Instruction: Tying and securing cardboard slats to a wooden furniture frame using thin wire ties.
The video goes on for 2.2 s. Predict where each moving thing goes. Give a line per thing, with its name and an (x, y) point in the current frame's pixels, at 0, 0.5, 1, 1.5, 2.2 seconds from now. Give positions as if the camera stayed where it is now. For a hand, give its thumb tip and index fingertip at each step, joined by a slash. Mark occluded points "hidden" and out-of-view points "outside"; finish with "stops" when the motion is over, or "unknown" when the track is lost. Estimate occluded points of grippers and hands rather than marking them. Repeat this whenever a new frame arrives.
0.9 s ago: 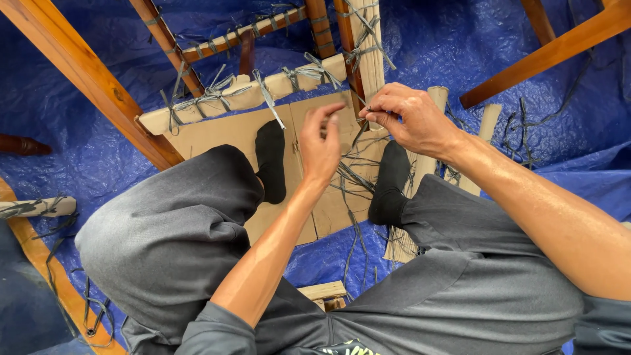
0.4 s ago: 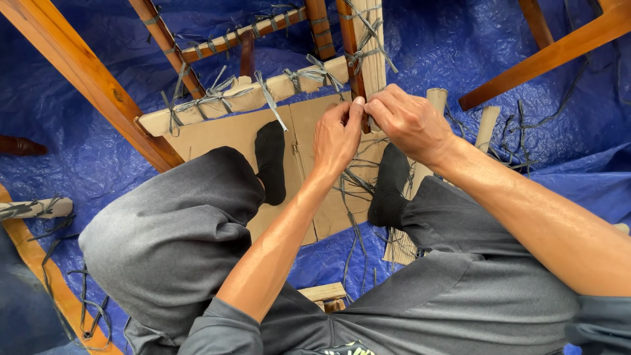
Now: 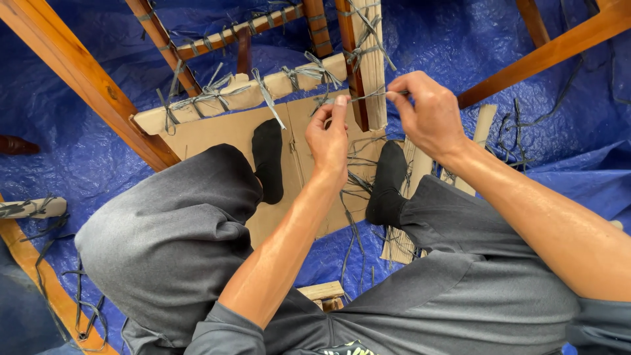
thin grey tie string: (363, 97) (365, 94) (358, 98) (350, 105) (349, 100)
left hand: (343, 101)/(351, 107) (328, 81)/(339, 97) (345, 94)/(351, 94) (368, 103)/(363, 94) (362, 104)/(350, 95)
right hand: (389, 91)/(394, 94) (401, 88)/(408, 94) (376, 98)/(376, 102) (375, 89)/(369, 92) (369, 101)/(375, 95)

